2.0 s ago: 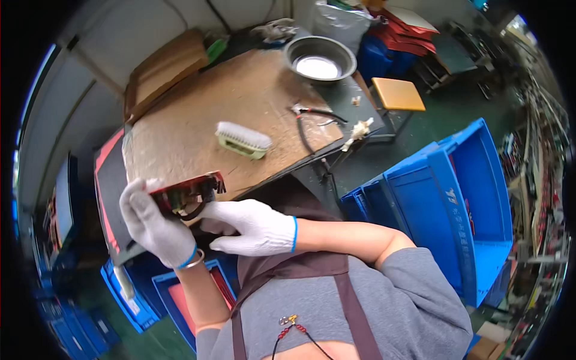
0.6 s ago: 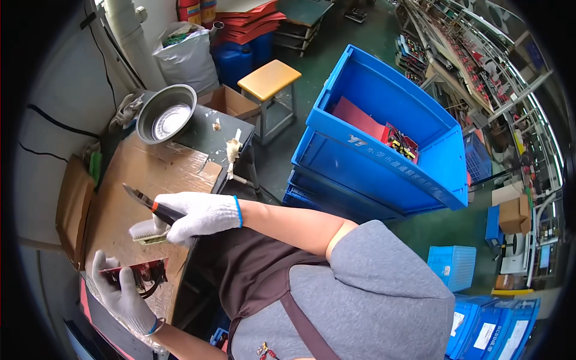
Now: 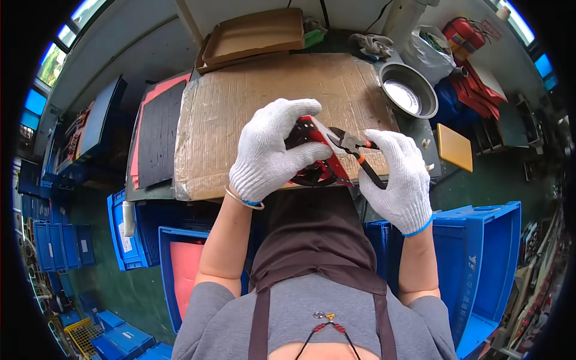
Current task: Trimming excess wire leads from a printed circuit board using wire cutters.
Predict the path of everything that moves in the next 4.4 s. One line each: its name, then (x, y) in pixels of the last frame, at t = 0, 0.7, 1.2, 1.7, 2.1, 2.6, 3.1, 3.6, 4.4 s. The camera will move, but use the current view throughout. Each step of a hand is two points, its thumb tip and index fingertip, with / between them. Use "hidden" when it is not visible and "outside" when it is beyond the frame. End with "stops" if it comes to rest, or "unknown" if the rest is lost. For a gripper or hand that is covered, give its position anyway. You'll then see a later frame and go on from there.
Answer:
red printed circuit board: (322, 153) (305, 153) (298, 163) (279, 161) (279, 159) (313, 159) (315, 146) (299, 158) (229, 165)
wire cutters with black and orange handles: (358, 149) (333, 157) (373, 162) (419, 197) (422, 193) (395, 187) (376, 179) (353, 197) (427, 186)
left hand: (312, 151)/(309, 110) (304, 160)/(300, 101) (283, 152)/(278, 101) (264, 141)/(263, 98) (261, 138)/(259, 97) (305, 149)/(294, 107) (303, 135)/(297, 97) (288, 132)/(290, 114) (176, 138)/(188, 122)
right hand: (367, 172)/(368, 135) (337, 185)/(322, 173) (369, 186)/(355, 170) (417, 213)/(426, 200) (419, 207)/(428, 193) (393, 205)/(399, 174) (388, 199)/(389, 164) (356, 214)/(342, 196) (421, 202)/(431, 191)

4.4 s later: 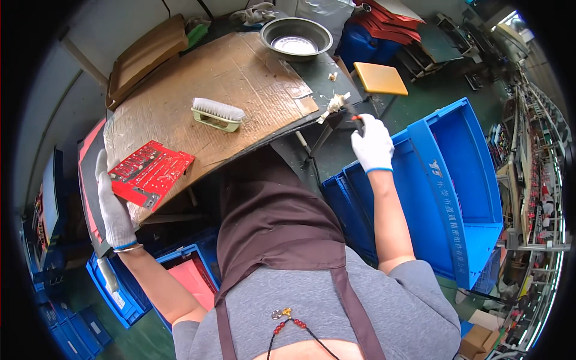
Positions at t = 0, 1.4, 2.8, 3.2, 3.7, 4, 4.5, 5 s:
red printed circuit board: (151, 175) (183, 175) (199, 170) (221, 157) (219, 159) (225, 156) (221, 156) (220, 157)
wire cutters with black and orange handles: (355, 117) (174, 164) (319, 120) (358, 118) (359, 109) (345, 108) (241, 147) (243, 141)
left hand: (98, 170)/(106, 154) (132, 189)/(155, 161) (138, 185)/(158, 165) (153, 157)/(177, 144) (154, 162)/(179, 147) (161, 154)/(187, 143) stops
right hand: (353, 134)/(360, 119) (192, 163)/(162, 153) (321, 130)/(318, 111) (357, 130)/(362, 112) (357, 125)/(363, 103) (341, 124)/(343, 101) (257, 158)/(238, 134) (260, 152)/(239, 132)

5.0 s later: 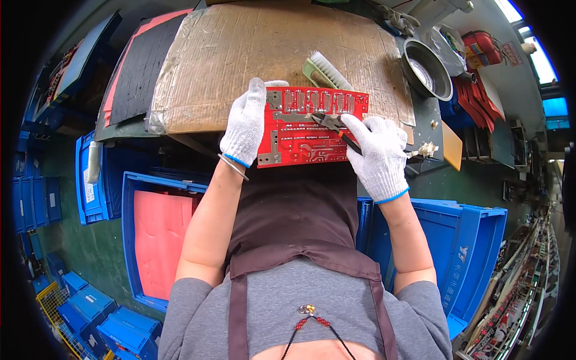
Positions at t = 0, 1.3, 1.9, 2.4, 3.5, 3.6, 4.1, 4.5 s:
wire cutters with black and orange handles: (341, 129) (413, 168) (429, 176) (362, 140) (361, 133) (361, 133) (358, 134) (393, 149)
left hand: (253, 79)/(283, 91) (241, 83)/(272, 88) (234, 83)/(265, 87) (248, 80)/(278, 89) unknown
right hand: (348, 149)/(345, 118) (408, 179)/(419, 160) (420, 189)/(434, 175) (367, 161)/(372, 133) (363, 150)/(364, 122) (363, 150)/(365, 121) (362, 151)/(362, 125) (389, 159)/(399, 139)

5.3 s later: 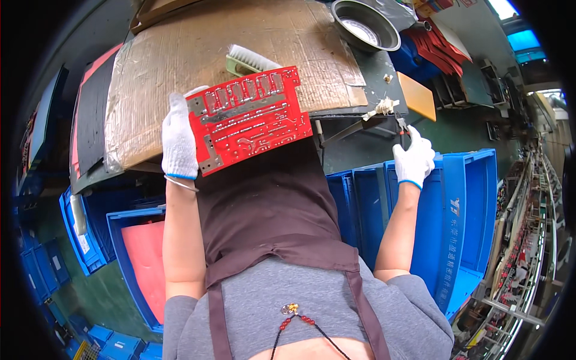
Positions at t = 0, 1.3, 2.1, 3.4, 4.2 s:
wire cutters with black and orange handles: (403, 131) (326, 153) (326, 151) (323, 156) (331, 149)
right hand: (396, 148)/(407, 130) (332, 169)/(332, 142) (331, 169)/(331, 140) (329, 171)/(328, 147) (336, 165)/(338, 141)

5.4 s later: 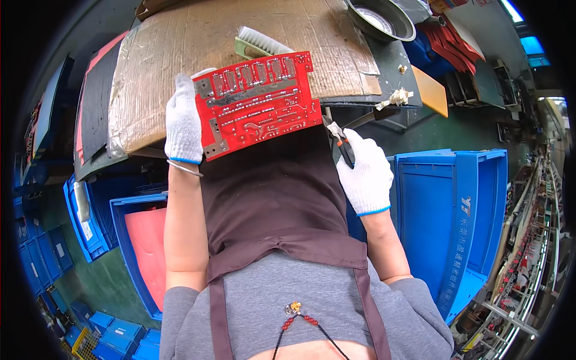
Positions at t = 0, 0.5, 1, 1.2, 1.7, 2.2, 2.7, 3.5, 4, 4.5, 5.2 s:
wire cutters with black and orange handles: (341, 139) (347, 139) (337, 142) (348, 136) (340, 133) (341, 128) (355, 125) (348, 127) (304, 159) (279, 162) (286, 159)
right hand: (345, 157)/(346, 133) (348, 158)/(351, 132) (343, 159)/(344, 133) (349, 153)/(352, 128) (345, 150)/(347, 125) (347, 145)/(347, 120) (357, 143)/(359, 118) (351, 145)/(349, 118) (309, 172)/(306, 143) (283, 178)/(282, 150) (294, 175)/(291, 146)

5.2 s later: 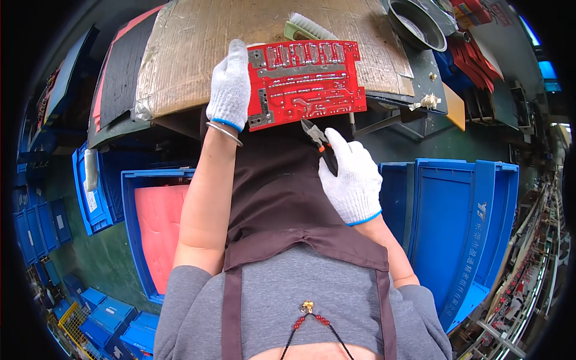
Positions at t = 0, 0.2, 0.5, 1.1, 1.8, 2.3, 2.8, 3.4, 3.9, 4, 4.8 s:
wire cutters with black and orange handles: (322, 145) (341, 145) (337, 146) (289, 143) (280, 154) (281, 162) (328, 118) (376, 107) (316, 112) (332, 108) (339, 110)
right hand: (327, 162)/(330, 132) (341, 159)/(347, 133) (335, 162)/(341, 132) (294, 162)/(295, 133) (291, 171)/(286, 142) (293, 177)/(286, 145) (328, 140)/(332, 107) (363, 123)/(376, 103) (319, 132)/(327, 99) (333, 129)/(343, 99) (332, 130)/(343, 102)

